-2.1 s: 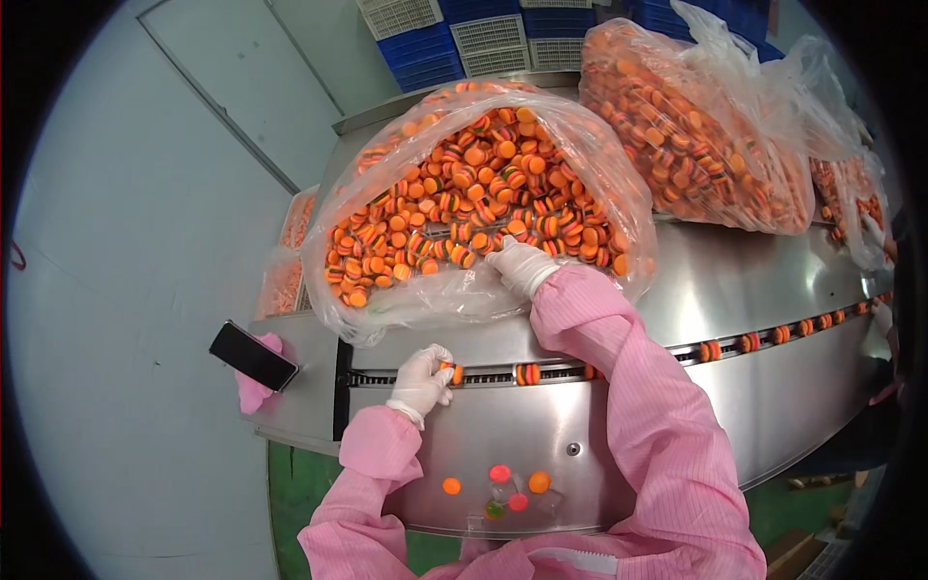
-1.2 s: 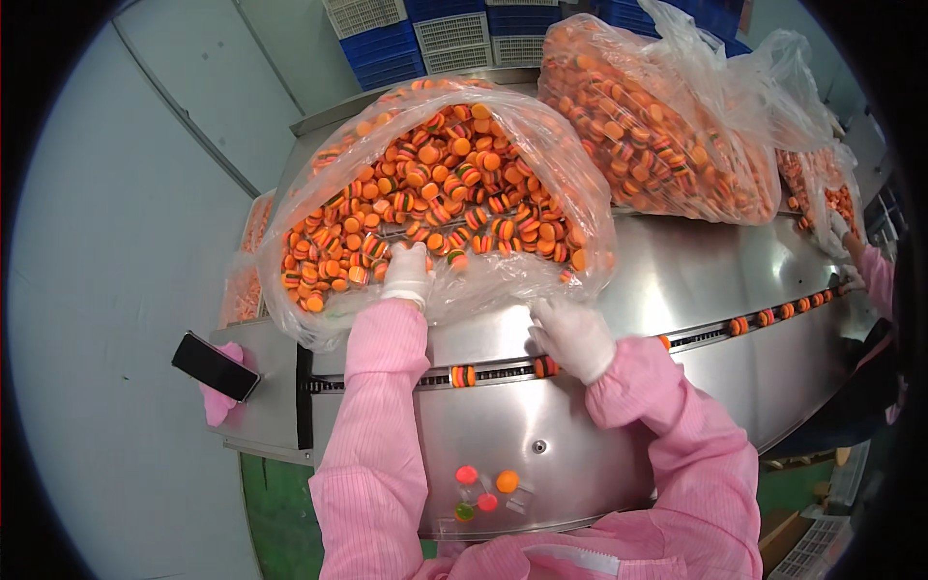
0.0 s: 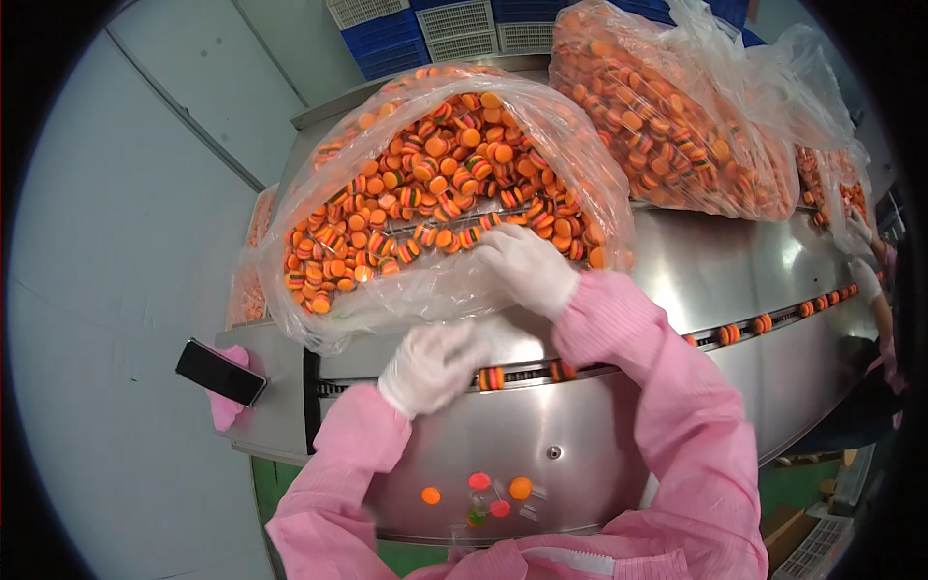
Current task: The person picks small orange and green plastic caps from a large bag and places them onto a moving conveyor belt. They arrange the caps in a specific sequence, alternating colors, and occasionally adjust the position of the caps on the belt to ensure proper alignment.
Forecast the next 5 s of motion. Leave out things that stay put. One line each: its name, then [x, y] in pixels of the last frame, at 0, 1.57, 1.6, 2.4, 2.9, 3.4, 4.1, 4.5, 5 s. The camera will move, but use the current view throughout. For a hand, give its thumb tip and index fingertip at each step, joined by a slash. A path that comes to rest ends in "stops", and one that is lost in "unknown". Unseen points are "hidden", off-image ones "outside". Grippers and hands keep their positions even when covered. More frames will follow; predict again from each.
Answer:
orange striped burger candy: hidden hidden hidden [553, 358] [574, 369] [513, 382] [664, 355] [674, 361] hidden
orange striped burger candy: hidden hidden hidden hidden hidden [476, 255] [607, 365] stops
orange striped burger candy: hidden hidden hidden hidden hidden hidden hidden [498, 271] [521, 353]
left hand: [465, 370]/[483, 345] [418, 268]/[411, 256] [408, 250]/[400, 237] [459, 281]/[448, 268] [534, 373]/[519, 356] [479, 239]/[461, 228] [478, 312]/[486, 295] [506, 278]/[506, 255] [522, 369]/[529, 349]
right hand: [493, 264]/[487, 254] [429, 226]/[428, 221] [422, 227]/[421, 222] [558, 355]/[535, 336] [578, 366]/[560, 356] [508, 388]/[497, 379] [659, 362]/[662, 345] [678, 358]/[671, 348] [629, 336]/[636, 323]

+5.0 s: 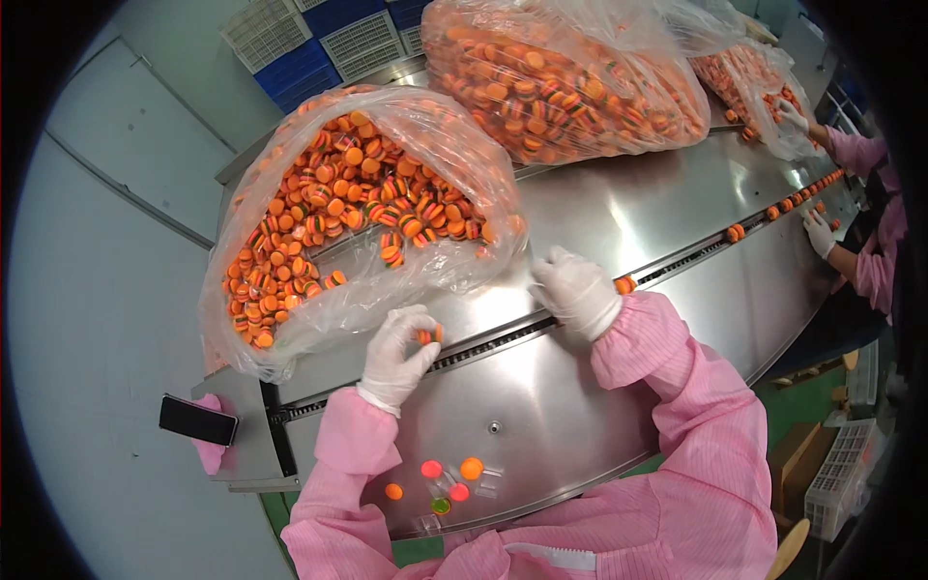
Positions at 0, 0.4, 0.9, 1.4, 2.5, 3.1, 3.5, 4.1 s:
orange striped burger candy: [428, 335] [491, 342] hidden hidden hidden hidden hidden hidden
orange striped burger candy: hidden [397, 255] [386, 256] [447, 357] hidden hidden hidden hidden
orange striped burger candy: hidden hidden hidden hidden [413, 301] [491, 345] stops
left hand: [434, 350]/[433, 329] [476, 356]/[482, 351] [391, 266]/[391, 252] [443, 358]/[440, 349] [417, 304]/[408, 290] [392, 282]/[384, 273] [394, 255]/[378, 241] [422, 369]/[422, 359]
right hand: [538, 295]/[542, 280] [445, 218]/[447, 217] [451, 219]/[451, 215] [443, 218]/[428, 210] [437, 235]/[438, 215] [471, 269]/[465, 256] [453, 237]/[449, 229] [497, 337]/[496, 330]

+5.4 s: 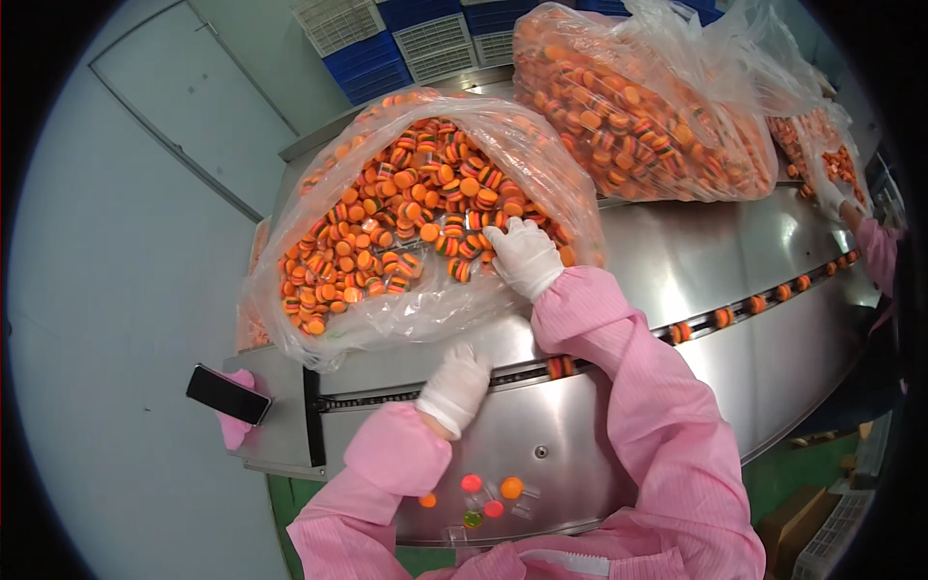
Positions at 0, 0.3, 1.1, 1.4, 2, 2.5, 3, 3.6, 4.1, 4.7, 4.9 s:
orange striped burger candy: hidden hidden [438, 321] [473, 373] [542, 369] hidden hidden hidden hidden hidden hidden
orange striped burger candy: hidden hidden hidden hidden hidden [459, 268] [518, 370] [621, 346] hidden hidden hidden
orange striped burger candy: hidden hidden hidden hidden hidden hidden hidden hidden hidden [488, 373] [509, 371]
left hand: [473, 375]/[478, 367] [492, 392]/[501, 378] [453, 330]/[443, 314] [480, 392]/[478, 381] [474, 278]/[463, 266] [465, 274]/[446, 262] [534, 383]/[501, 368] [502, 259]/[501, 243] [509, 361]/[515, 350] [449, 261]/[448, 246] [450, 265]/[451, 252]
right hand: [502, 251]/[498, 238] [500, 244]/[496, 236] [495, 258]/[493, 251] [496, 255]/[490, 245] [545, 275]/[542, 269] [525, 268]/[521, 259] [527, 276]/[520, 261] [597, 371]/[593, 361] [526, 264]/[529, 258] [484, 375]/[487, 368] [496, 378]/[504, 367]

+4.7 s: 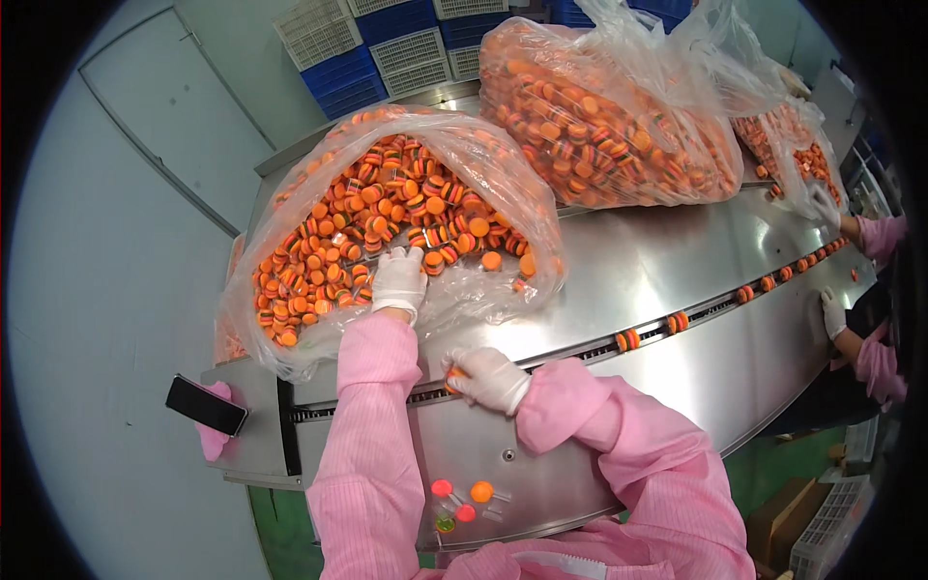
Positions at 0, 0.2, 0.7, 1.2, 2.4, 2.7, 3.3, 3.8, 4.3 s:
orange striped burger candy: [455, 380] [476, 378] [525, 373] [525, 373] hidden hidden hidden hidden hidden
orange striped burger candy: hidden [412, 266] [416, 394] [583, 344] [583, 344] [583, 344] hidden hidden hidden
orange striped burger candy: hidden hidden hidden [420, 366] [530, 368] hidden hidden hidden hidden
orange striped burger candy: hidden hidden hidden hidden hidden hidden [427, 392] [501, 376] hidden
orange striped burger candy: hidden hidden hidden hidden hidden hidden [426, 290] [423, 410] [456, 387]
left hand: [417, 273]/[415, 258] [417, 276]/[418, 264] [423, 389]/[422, 376] [424, 277]/[431, 269] [411, 273]/[415, 259] [412, 287]/[417, 271] [428, 394]/[423, 387] [393, 284]/[385, 269] [416, 399]/[396, 390]
right hand: [451, 382]/[454, 375] [464, 385]/[471, 374] [433, 271]/[433, 257] [429, 365]/[415, 352] [420, 403]/[417, 396] [428, 352]/[428, 340] [431, 291]/[418, 278] [422, 398]/[420, 390] [564, 353]/[575, 337]

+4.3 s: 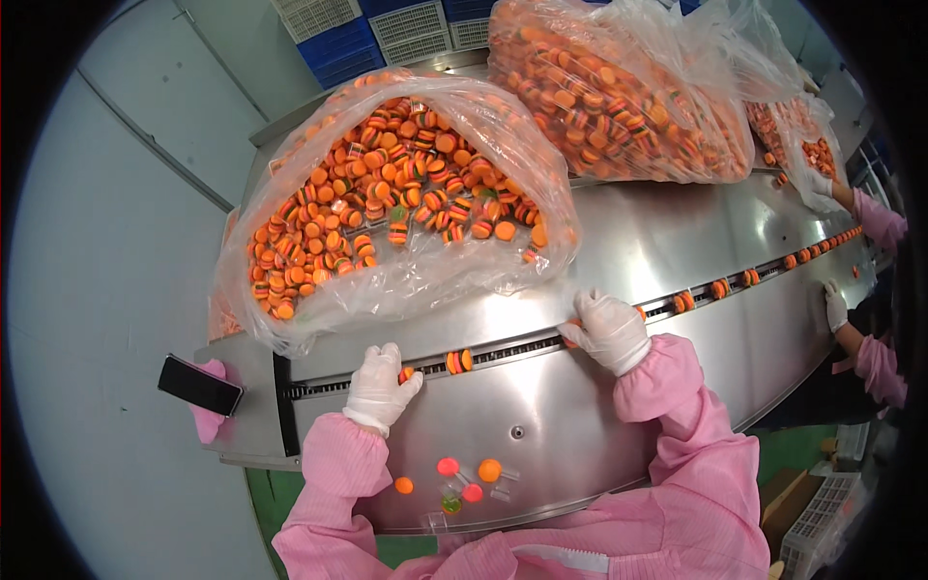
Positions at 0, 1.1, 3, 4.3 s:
orange striped burger candy: [407, 376] [503, 349] hidden hidden
left hand: [416, 373]/[395, 364] [386, 279]/[384, 262] [475, 258]/[478, 237] [475, 209]/[472, 196]
right hand: [570, 326]/[582, 309] [488, 227]/[501, 217] [502, 237]/[510, 229] [506, 247]/[504, 238]

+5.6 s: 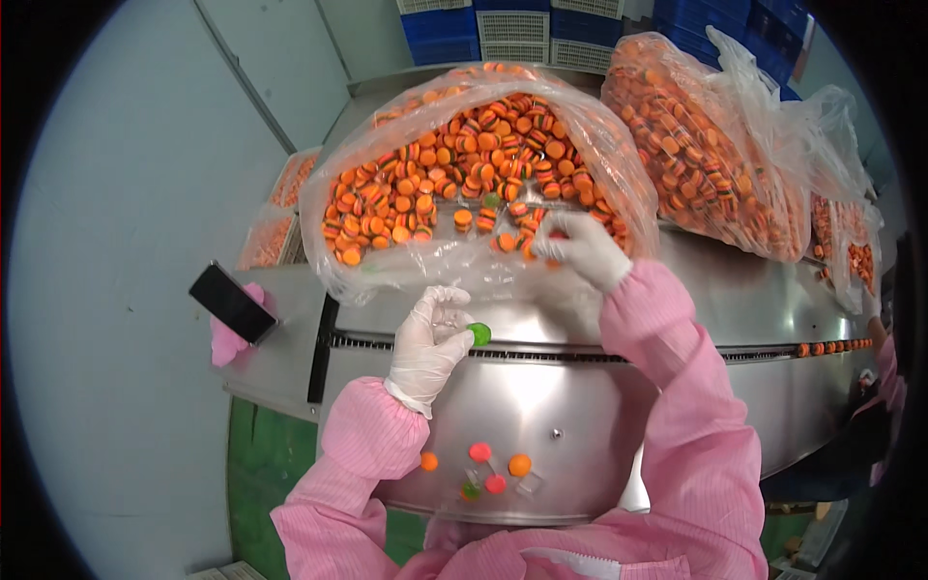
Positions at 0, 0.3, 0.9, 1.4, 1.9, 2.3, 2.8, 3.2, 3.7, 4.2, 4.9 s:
green candy disc: [477, 335] [509, 391] [490, 422] [480, 428] [488, 429] [484, 419] [488, 435] [516, 411] [508, 361] [478, 350] [523, 346]
orange and red candy piece: [552, 258] [548, 399] [517, 420] [500, 417] [499, 414] [495, 414] hidden hidden hidden hidden hidden
left hand: [469, 336]/[463, 298] [500, 396]/[502, 364] [491, 435]/[486, 407] [476, 440]/[470, 411] [485, 442]/[477, 413] [484, 430]/[473, 398] [507, 443]/[494, 383] [530, 428]/[533, 366] [534, 375]/[526, 311] [479, 370]/[474, 323] [461, 221]/[449, 207]
right hand: [532, 248]/[539, 248] [533, 383]/[533, 385] [503, 419]/[504, 412] [508, 421]/[499, 404] [502, 419]/[493, 409] [490, 429]/[484, 405] [500, 439]/[476, 419] [526, 415]/[509, 394] [508, 375]/[510, 343] [486, 245]/[488, 235] [459, 353]/[458, 345]

